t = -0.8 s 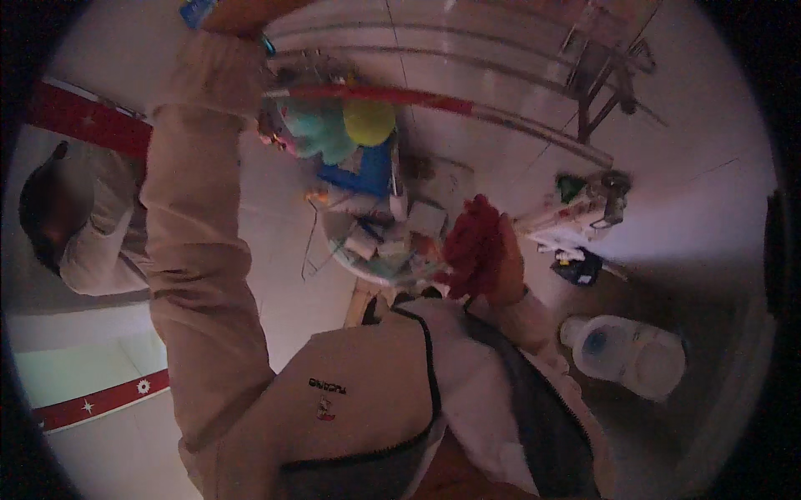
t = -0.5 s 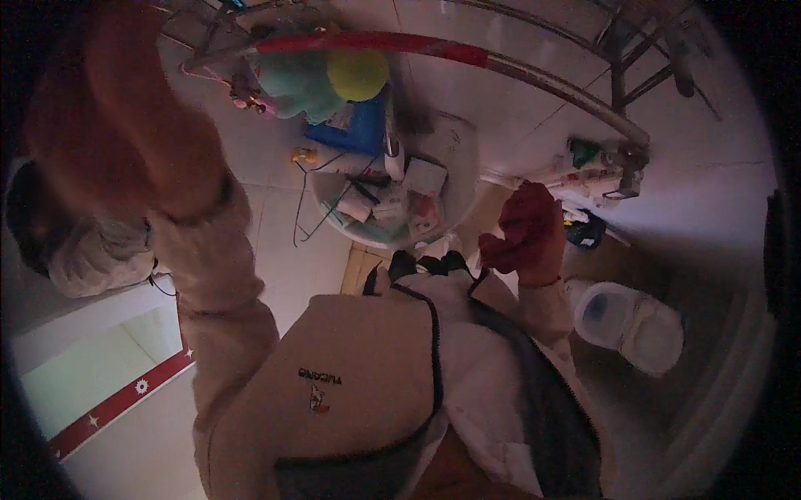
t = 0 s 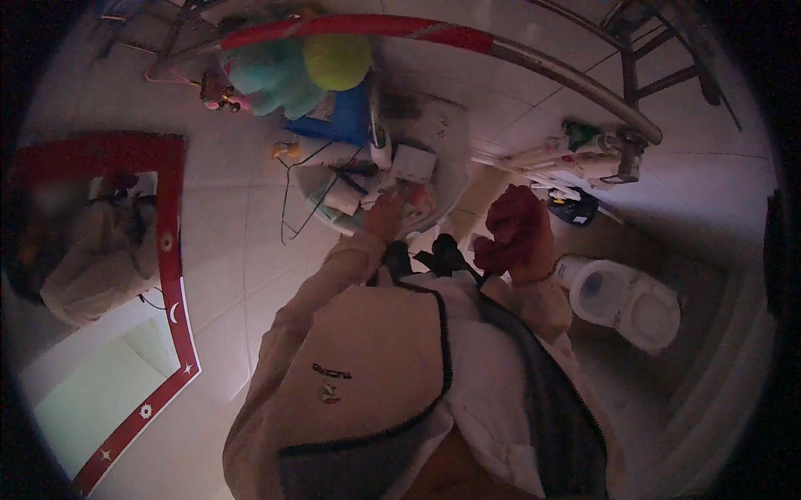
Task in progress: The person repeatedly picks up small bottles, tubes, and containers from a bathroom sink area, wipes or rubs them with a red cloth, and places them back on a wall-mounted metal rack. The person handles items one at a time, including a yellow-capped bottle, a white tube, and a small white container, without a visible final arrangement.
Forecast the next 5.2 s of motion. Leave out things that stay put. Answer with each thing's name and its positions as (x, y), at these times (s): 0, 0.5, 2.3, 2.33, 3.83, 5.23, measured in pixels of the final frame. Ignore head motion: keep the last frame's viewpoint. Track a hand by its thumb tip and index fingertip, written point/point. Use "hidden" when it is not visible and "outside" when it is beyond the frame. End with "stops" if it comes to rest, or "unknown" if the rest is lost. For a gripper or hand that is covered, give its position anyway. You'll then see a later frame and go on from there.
red cloth: (513, 231) (515, 254) (462, 190) (459, 199) (418, 161) (460, 212)
small white box: (413, 164) (423, 167) (418, 212) (417, 213) (413, 201) hidden
left hand: (405, 212)/(407, 194) (418, 180)/(414, 153) (404, 210)/(412, 188) (399, 207)/(409, 184) (392, 180)/(425, 165) unknown
right hand: (540, 200)/(515, 193) (539, 228)/(517, 216) (464, 174)/(444, 168) (465, 172)/(442, 168) (423, 172)/(430, 153) (489, 175)/(457, 154)

